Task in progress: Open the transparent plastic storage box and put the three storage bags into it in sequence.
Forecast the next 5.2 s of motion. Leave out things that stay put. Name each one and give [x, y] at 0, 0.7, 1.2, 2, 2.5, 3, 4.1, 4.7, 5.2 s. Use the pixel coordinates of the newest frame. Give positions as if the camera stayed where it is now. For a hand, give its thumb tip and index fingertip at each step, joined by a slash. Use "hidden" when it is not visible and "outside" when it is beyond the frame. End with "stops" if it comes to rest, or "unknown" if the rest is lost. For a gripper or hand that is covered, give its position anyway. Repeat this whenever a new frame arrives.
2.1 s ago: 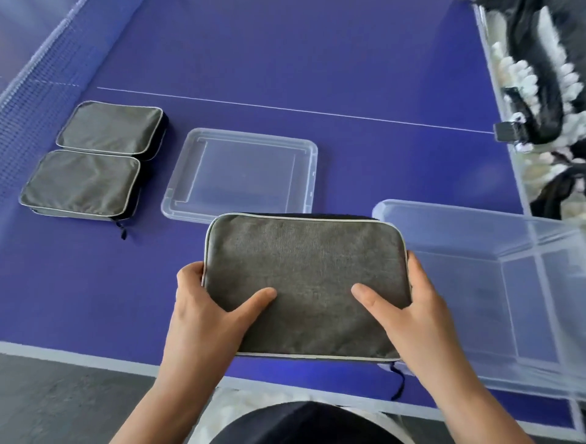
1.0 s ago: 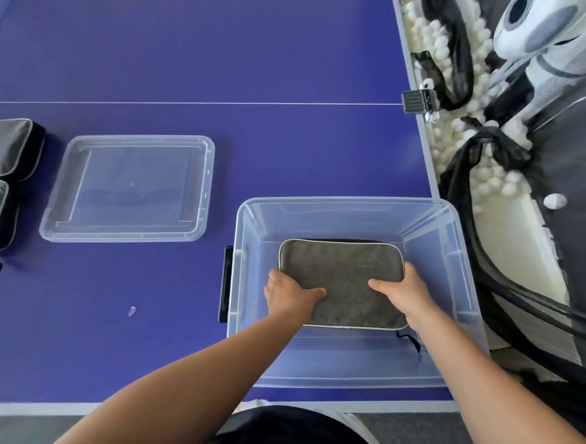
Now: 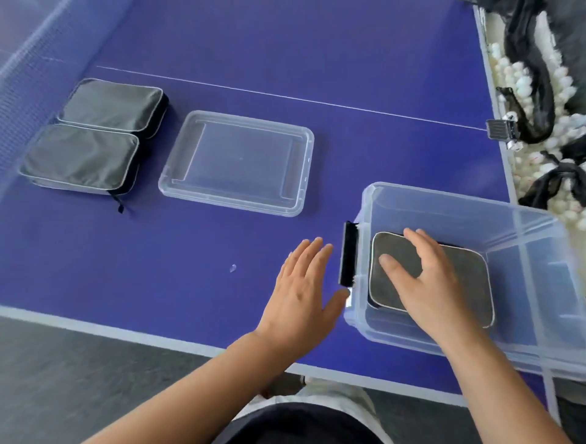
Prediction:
gray zippered storage bag: [81, 158] [81, 158] [81, 158] [92, 172] [110, 235] [208, 359] [482, 284] [444, 279] [441, 282]
left hand: [348, 286]/[329, 241] [40, 249]/[24, 224] [45, 171]/[21, 149] [54, 169]/[37, 157] [63, 230]/[58, 195] [165, 362]/[162, 284] [455, 283]/[407, 243] [432, 284]/[391, 262] [353, 282]/[326, 240]
right hand: [386, 255]/[403, 226] [84, 229]/[110, 197] [77, 174]/[98, 152] [73, 173]/[130, 149] [94, 242]/[166, 234] [199, 407]/[276, 400] [534, 306]/[572, 286] [470, 287]/[501, 274] [372, 253]/[403, 223]

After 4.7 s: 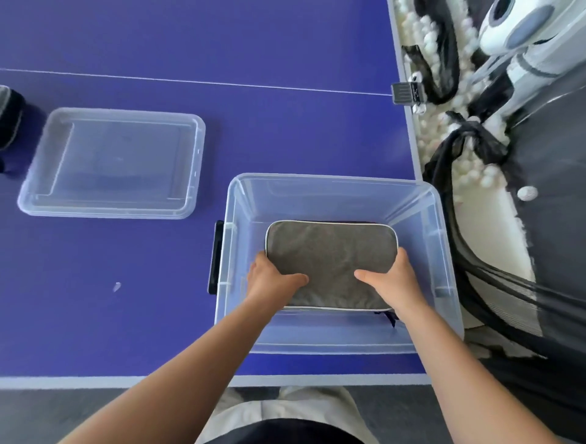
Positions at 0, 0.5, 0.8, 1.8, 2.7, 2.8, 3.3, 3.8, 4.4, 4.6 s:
gray zippered storage bag: [8, 115] [8, 115] [8, 115] [8, 115] outside outside outside outside [148, 418] [202, 384]
left hand: [309, 277]/[276, 256] [177, 302]/[158, 255] outside outside outside outside outside outside [58, 438]/[69, 345] [131, 386]/[129, 309]
right hand: [350, 272]/[390, 250] [200, 265]/[241, 224] outside/[36, 271] outside outside outside outside outside/[35, 367] outside outside/[294, 435]

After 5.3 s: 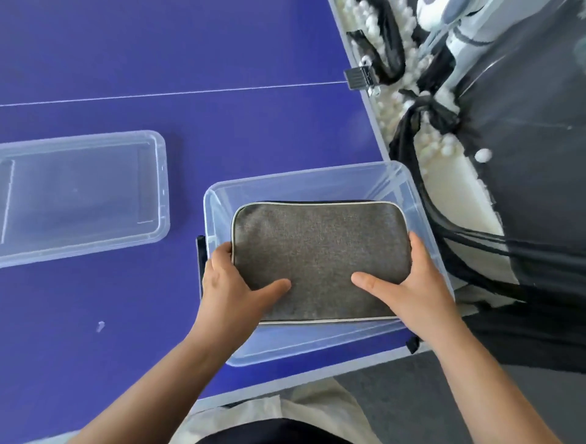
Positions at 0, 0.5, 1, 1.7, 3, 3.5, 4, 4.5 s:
gray zippered storage bag: [320, 262] [321, 255] [320, 254] [324, 253] [331, 253] stops
transparent plastic box lid: [71, 197] [71, 197] [71, 197] [71, 197] [71, 197] [75, 194] [89, 198] [83, 209]
left hand: [287, 281]/[238, 244] [309, 268]/[257, 254] [309, 267]/[255, 254] [314, 259]/[257, 231] [12, 238]/outside [12, 190]/outside [20, 191]/outside [7, 206]/outside
right hand: [356, 275]/[409, 226] [355, 258]/[391, 211] [351, 259]/[390, 213] [350, 253]/[383, 202] [82, 229]/[115, 197] [105, 190]/[147, 169] [122, 191]/[166, 174] [118, 196]/[167, 175]

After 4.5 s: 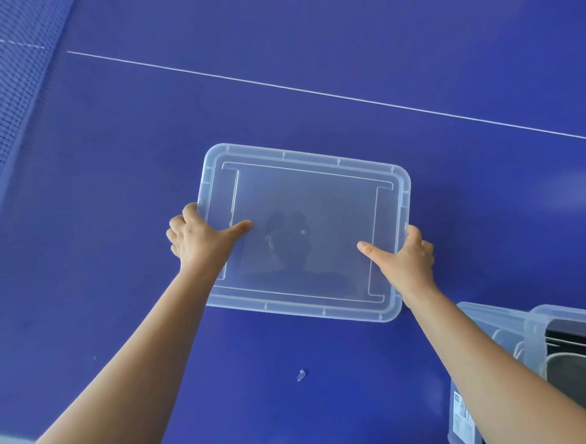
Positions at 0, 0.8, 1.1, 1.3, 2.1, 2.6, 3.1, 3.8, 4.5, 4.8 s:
transparent plastic box lid: [302, 233] [384, 357] [480, 418] [534, 440] outside outside outside outside stops
left hand: [249, 219]/[195, 204] [296, 354]/[214, 311] [391, 416]/[313, 347] [453, 437]/[373, 368] outside/[530, 404] outside/[536, 406] outside/[530, 401] outside/[534, 435] outside/[546, 434] outside/[545, 430]
right hand: [360, 242]/[407, 225] [492, 381]/[559, 333] outside outside outside outside outside outside/[563, 386] outside/[562, 383] [577, 441]/[558, 382]

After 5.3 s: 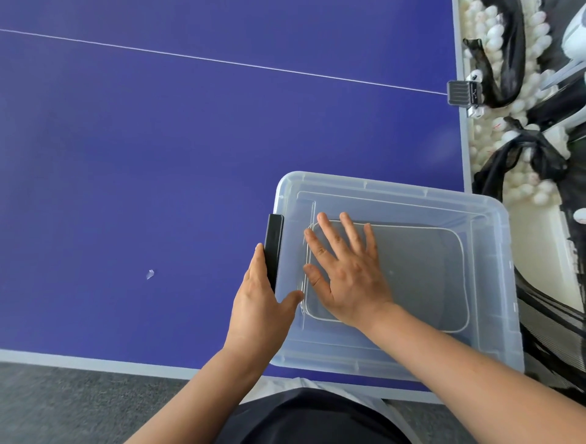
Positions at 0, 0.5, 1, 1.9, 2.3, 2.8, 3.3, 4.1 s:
left hand: [303, 289]/[259, 240] [326, 282]/[312, 243] [483, 293]/[469, 258] [490, 279]/[482, 242] [484, 279]/[477, 245] [481, 279]/[473, 246] [488, 281]/[478, 245] [419, 287]/[398, 238]
right hand: [309, 263]/[310, 232] [344, 278]/[352, 251] [494, 304]/[495, 277] [494, 295]/[521, 273] [476, 301]/[520, 273] [473, 302]/[520, 275] [476, 301]/[522, 272] [443, 300]/[443, 249]

